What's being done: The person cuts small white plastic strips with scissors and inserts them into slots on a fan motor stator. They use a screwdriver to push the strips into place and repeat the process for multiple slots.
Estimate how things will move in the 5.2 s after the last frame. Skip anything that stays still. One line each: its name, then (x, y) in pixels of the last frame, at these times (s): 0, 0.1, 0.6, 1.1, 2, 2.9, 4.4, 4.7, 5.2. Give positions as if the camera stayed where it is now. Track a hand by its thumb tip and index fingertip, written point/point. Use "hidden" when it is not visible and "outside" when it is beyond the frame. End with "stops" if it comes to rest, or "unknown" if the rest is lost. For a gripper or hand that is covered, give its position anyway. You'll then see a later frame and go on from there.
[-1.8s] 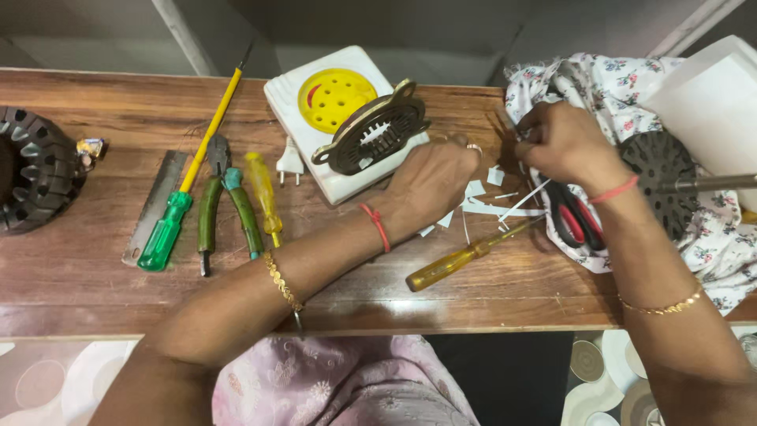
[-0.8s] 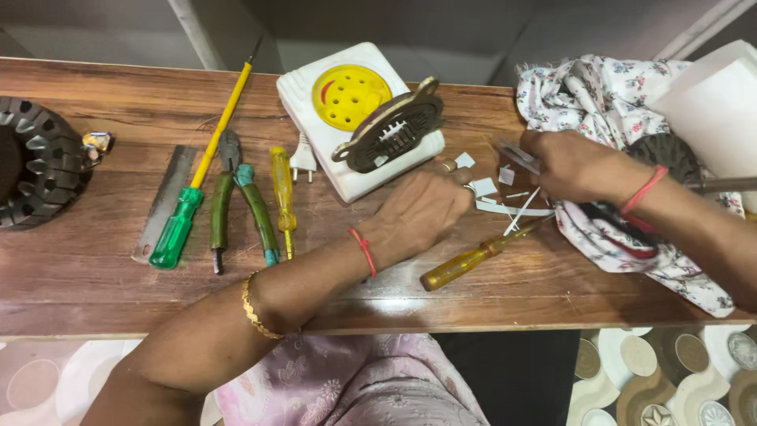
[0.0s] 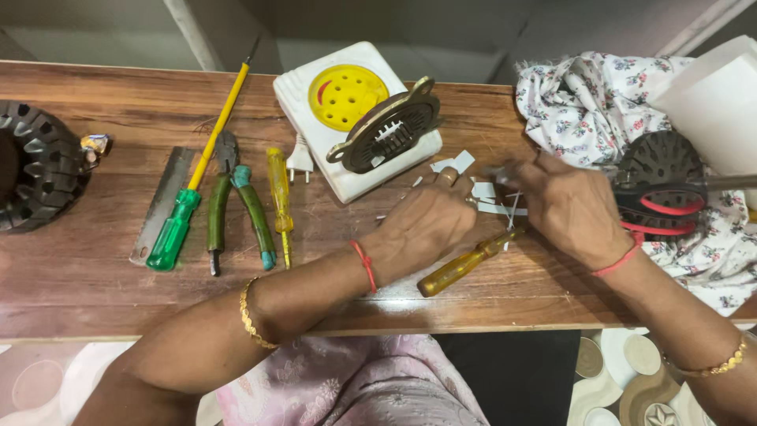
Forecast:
scissors with red and black handles: (621, 199) (620, 200) (603, 216) (599, 213) (599, 216) (596, 221) (595, 227) stops
left hand: (454, 230)/(447, 223) (463, 241)/(451, 235) (462, 226)/(482, 179) (451, 241)/(448, 230) (458, 246)/(455, 225) (461, 237)/(458, 226) (446, 219)/(484, 141) (441, 216)/(451, 136) (441, 215)/(449, 144)
right hand: (535, 185)/(511, 167) (521, 189)/(505, 180) (519, 193)/(512, 184) (512, 196)/(502, 190) (507, 200)/(501, 195) (507, 199)/(494, 179) (506, 207)/(497, 201) (510, 214)/(500, 203) (504, 208)/(501, 207)

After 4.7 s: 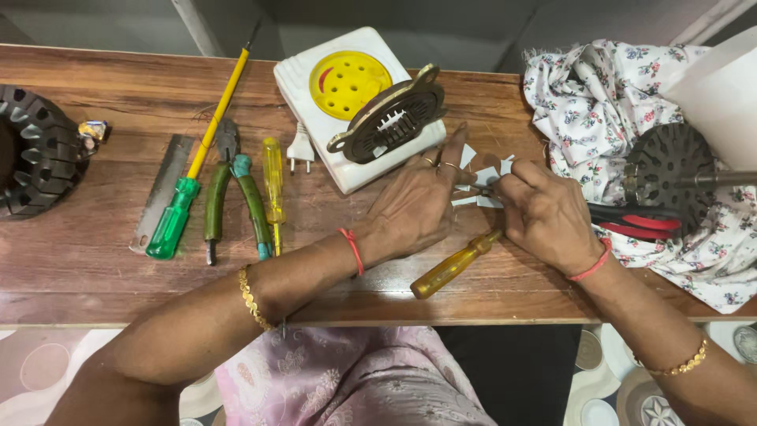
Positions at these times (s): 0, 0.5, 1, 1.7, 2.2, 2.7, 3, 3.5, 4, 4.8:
scissors with red and black handles: (601, 215) (598, 218) (595, 217) (600, 213) (619, 205) stops
left hand: (443, 205)/(455, 122) (443, 203)/(452, 130) (436, 198)/(449, 138) (438, 200)/(459, 168) (441, 187)/(473, 119) (450, 191)/(468, 127) (459, 173)/(462, 167) (460, 171)/(465, 175) (461, 169)/(463, 172) (468, 182)/(462, 184)
right hand: (513, 204)/(503, 192) (508, 197)/(505, 196) (509, 198)/(504, 194) (509, 202)/(506, 198) (509, 169)/(516, 150) (470, 191)/(485, 174) (474, 184)/(484, 180) (475, 176)/(474, 172) (476, 175)/(475, 171) (479, 182)/(477, 181)

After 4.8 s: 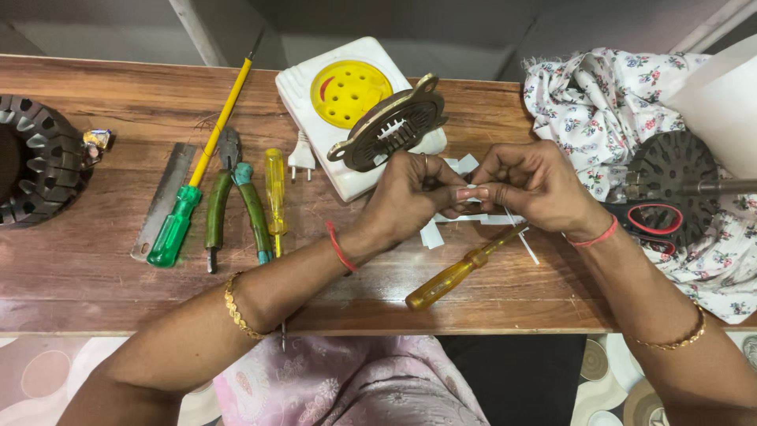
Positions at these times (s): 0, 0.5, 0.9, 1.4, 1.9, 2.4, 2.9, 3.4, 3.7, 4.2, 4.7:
small white plastic piece: (471, 193) (471, 194) (470, 198) (473, 194) (473, 193) (473, 195) (470, 198) (471, 205) (470, 205) (479, 192) (489, 183)
left hand: (470, 192)/(463, 193) (473, 193)/(464, 193) (470, 191)/(462, 194) (471, 193)/(464, 192) (464, 192)/(467, 192) (469, 202)/(466, 198) (463, 203)/(460, 202) (467, 205)/(456, 204) (461, 205)/(451, 205) (462, 194)/(460, 192) (483, 198)/(480, 193)
right hand: (481, 191)/(479, 190) (480, 193)/(478, 191) (480, 195)/(479, 193) (480, 193)/(478, 192) (485, 193)/(484, 192) (486, 197)/(484, 197) (482, 201)/(481, 199) (491, 205)/(478, 199) (480, 217)/(475, 206) (485, 206)/(486, 192) (492, 192)/(493, 181)

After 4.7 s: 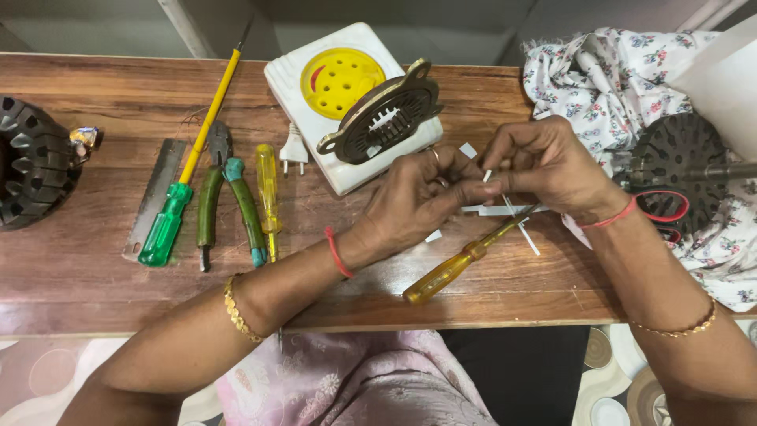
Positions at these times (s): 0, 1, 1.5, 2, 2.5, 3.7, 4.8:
small white plastic piece: (487, 176) (462, 178) (460, 193) (466, 189) (459, 192) (456, 185) (456, 185)
left hand: (482, 192)/(478, 187) (460, 165)/(454, 170) (461, 178)/(452, 180) (469, 184)/(456, 189) (454, 176)/(447, 181) (461, 163)/(458, 179) (456, 171)/(458, 178)
right hand: (491, 186)/(492, 174) (485, 175)/(477, 181) (477, 196)/(477, 197) (468, 194)/(473, 198) (469, 193)/(475, 195) (471, 185)/(478, 186) (469, 180)/(467, 182)

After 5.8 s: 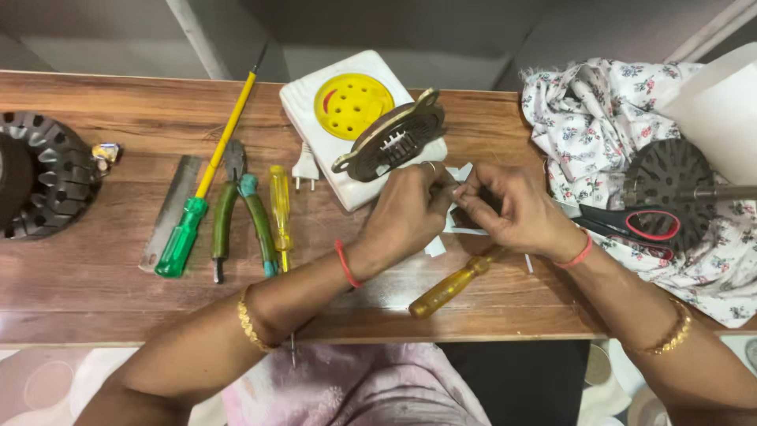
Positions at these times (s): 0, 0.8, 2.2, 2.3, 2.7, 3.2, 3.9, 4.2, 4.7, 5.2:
small white plastic piece: (455, 189) (453, 185) (449, 171) stops
white plastic strip: (506, 226) (506, 226) (506, 226) (506, 226) (499, 215) (494, 212) (489, 208) (488, 208) (492, 214) (493, 215)
left hand: (451, 190)/(450, 192) (450, 183)/(447, 182) (448, 213)/(462, 193) (446, 225)/(462, 209) (457, 246)/(470, 224) (450, 245)/(473, 216) (454, 251)/(454, 237) (450, 252)/(449, 243) (462, 254)/(453, 240) (469, 259)/(462, 242)
right hand: (466, 203)/(475, 202) (467, 197)/(470, 199) (546, 197)/(539, 186) (551, 217)/(530, 197) (521, 223)/(517, 213) (516, 222)/(508, 210) (518, 220)/(501, 208) (518, 220)/(499, 208) (520, 222)/(499, 211) (509, 217)/(501, 211)

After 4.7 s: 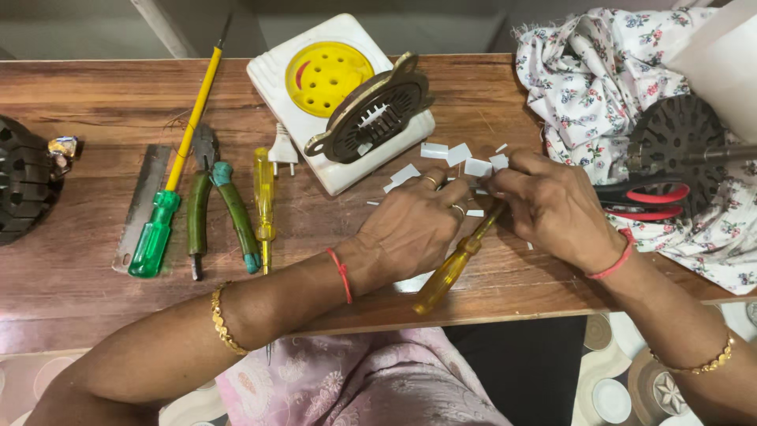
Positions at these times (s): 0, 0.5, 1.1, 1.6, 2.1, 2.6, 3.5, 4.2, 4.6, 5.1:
scissors with red and black handles: (603, 195) (599, 199) (598, 208) (600, 209) (596, 209) (596, 211) (601, 199) stops
left hand: (454, 235)/(445, 220) (462, 239)/(454, 221) (459, 236)/(452, 218) (467, 242)/(466, 212) (466, 233)/(463, 212) (471, 232)/(455, 217) (455, 222)/(463, 190) (436, 212)/(448, 197) (438, 212)/(444, 203) (440, 214)/(460, 195)

